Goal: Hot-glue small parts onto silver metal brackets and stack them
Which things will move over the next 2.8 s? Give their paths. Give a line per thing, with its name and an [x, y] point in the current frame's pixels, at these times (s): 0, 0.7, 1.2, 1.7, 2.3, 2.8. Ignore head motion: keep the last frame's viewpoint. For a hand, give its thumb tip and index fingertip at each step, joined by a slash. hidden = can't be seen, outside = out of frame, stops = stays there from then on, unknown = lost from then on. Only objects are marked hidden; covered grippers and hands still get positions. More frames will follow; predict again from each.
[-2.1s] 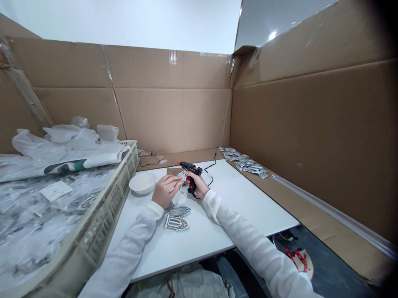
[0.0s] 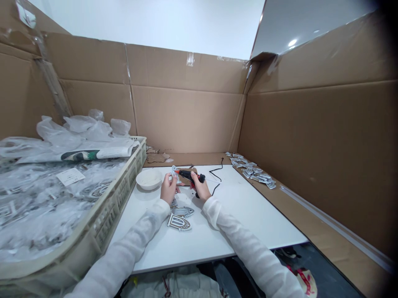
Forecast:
black and red hot glue gun: [191, 176] [202, 171] [191, 177] stops
right hand: [191, 172]/[191, 185] [201, 166]/[199, 178] [192, 173]/[189, 183] [190, 175]/[189, 186] [191, 174]/[190, 188] [191, 173]/[192, 188]

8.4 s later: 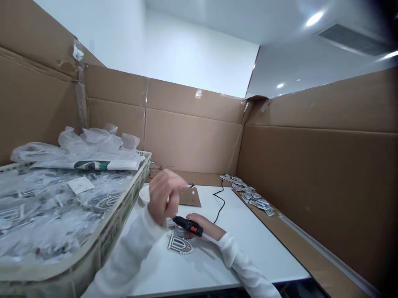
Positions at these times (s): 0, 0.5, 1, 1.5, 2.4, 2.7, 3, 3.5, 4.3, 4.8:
black and red hot glue gun: [188, 225] [202, 184] [204, 187] [202, 187] [202, 188] [199, 188] [196, 190] stops
silver arch-shaped metal bracket: [184, 233] [190, 192] [192, 191] [193, 193] [189, 195] [185, 194] [180, 192] stops
right hand: [188, 236]/[190, 229] [194, 190]/[196, 190] [196, 190]/[197, 191] [194, 191]/[195, 191] [194, 191]/[194, 191] [193, 191]/[193, 190] [191, 193]/[191, 191] [195, 189]/[193, 199] [196, 189]/[195, 201] [197, 189]/[196, 201]

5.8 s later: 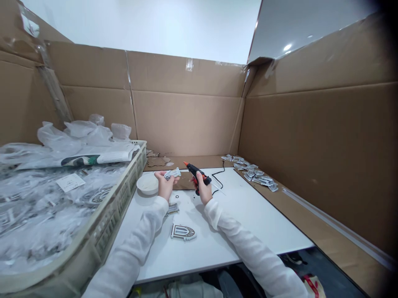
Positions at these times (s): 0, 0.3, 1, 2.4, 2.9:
left hand: [173, 175]/[166, 173] [176, 174]/[171, 172] [177, 176]/[171, 169] [179, 174]/[177, 171] [178, 174]/[178, 171]

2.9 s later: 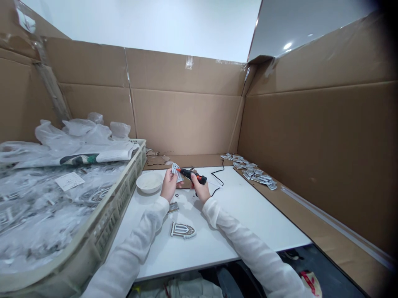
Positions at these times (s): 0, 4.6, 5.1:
black and red hot glue gun: [192, 176] [169, 170] [171, 190]
right hand: [192, 174]/[192, 186] [165, 180]/[163, 174] [172, 201]/[169, 196]

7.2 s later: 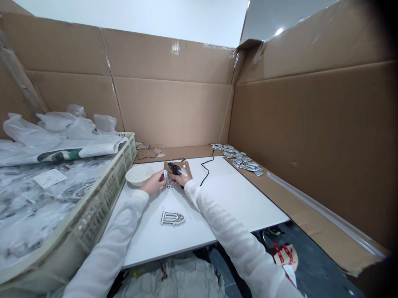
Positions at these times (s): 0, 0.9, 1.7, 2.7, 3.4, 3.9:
silver arch-shaped metal bracket: [167, 178] [160, 170] [155, 171] [156, 169] [154, 167] [156, 170]
left hand: [169, 180]/[168, 178] [164, 170]/[164, 168] [160, 168]/[158, 169] [160, 168]/[159, 169] [157, 166]/[154, 169] [158, 166]/[157, 167]
right hand: [169, 176]/[171, 176] [172, 164]/[172, 175] [166, 173]/[168, 179] [166, 172]/[171, 180] [176, 164]/[177, 170] unknown

